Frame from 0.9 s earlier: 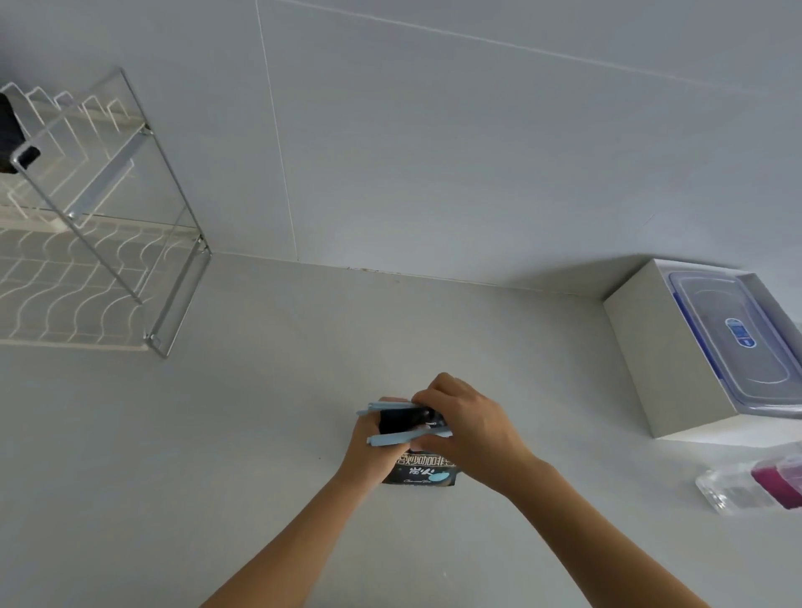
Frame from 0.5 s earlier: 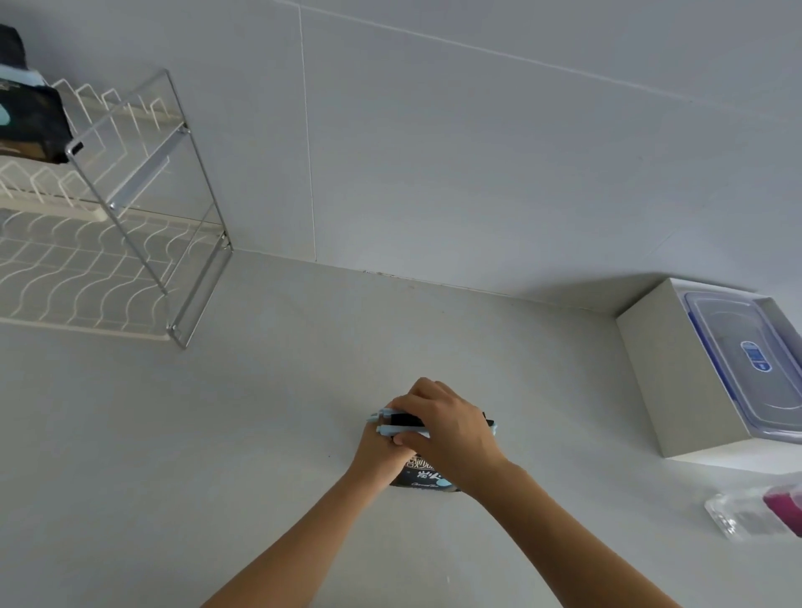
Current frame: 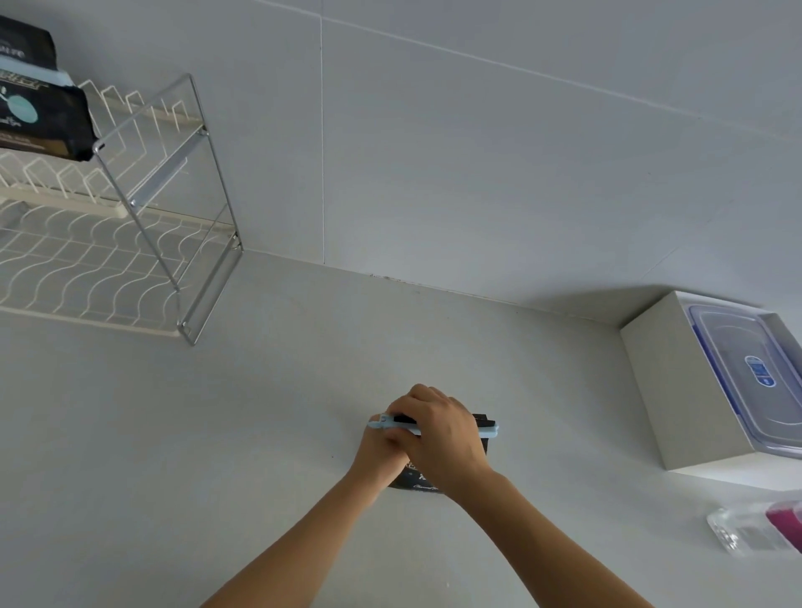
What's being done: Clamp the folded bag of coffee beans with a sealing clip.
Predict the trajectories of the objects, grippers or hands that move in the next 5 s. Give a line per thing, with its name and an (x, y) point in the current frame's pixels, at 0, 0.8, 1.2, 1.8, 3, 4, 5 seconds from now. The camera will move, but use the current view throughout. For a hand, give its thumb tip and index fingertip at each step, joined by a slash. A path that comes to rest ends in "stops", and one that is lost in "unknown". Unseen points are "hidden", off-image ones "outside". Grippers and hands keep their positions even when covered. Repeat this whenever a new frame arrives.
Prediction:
black coffee bean bag: (434, 456) (433, 455) (433, 457) (441, 458) (429, 467) (454, 465) (477, 456)
light blue sealing clip: (434, 427) (438, 433) (438, 436) (445, 447) (436, 446) (443, 449) (465, 448)
left hand: (405, 430)/(416, 437) (384, 419)/(386, 434) (394, 424)/(401, 436) (400, 433)/(417, 436) (395, 429)/(404, 428) (489, 435)/(473, 444) (523, 440)/(505, 447)
right hand: (391, 422)/(387, 413) (387, 426)/(391, 425) (398, 426)/(386, 420) (411, 429)/(406, 435) (425, 436)/(412, 424) (491, 443)/(486, 438) (523, 436)/(514, 444)

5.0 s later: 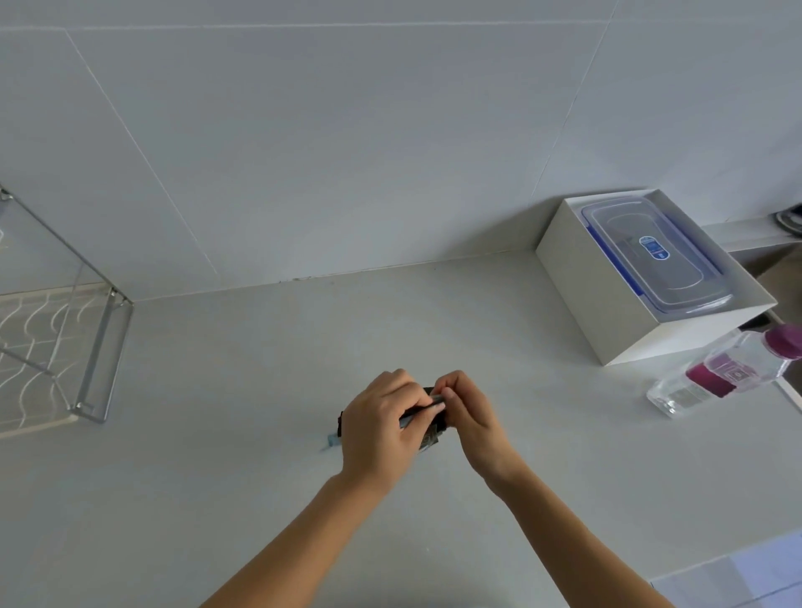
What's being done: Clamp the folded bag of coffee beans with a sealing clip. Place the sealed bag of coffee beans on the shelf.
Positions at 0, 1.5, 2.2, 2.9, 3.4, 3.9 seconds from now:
black coffee bean bag: (401, 427) (401, 445) (377, 421) (241, 343) outside outside
light blue sealing clip: (387, 425) (397, 427) (374, 378) (232, 290) outside outside
left hand: (436, 397)/(421, 410) (418, 405)/(417, 386) (361, 428)/(357, 409) (199, 384)/(197, 343) outside outside
right hand: (443, 391)/(434, 402) (442, 390)/(414, 402) (398, 422)/(402, 413) (294, 360)/(284, 327) outside outside

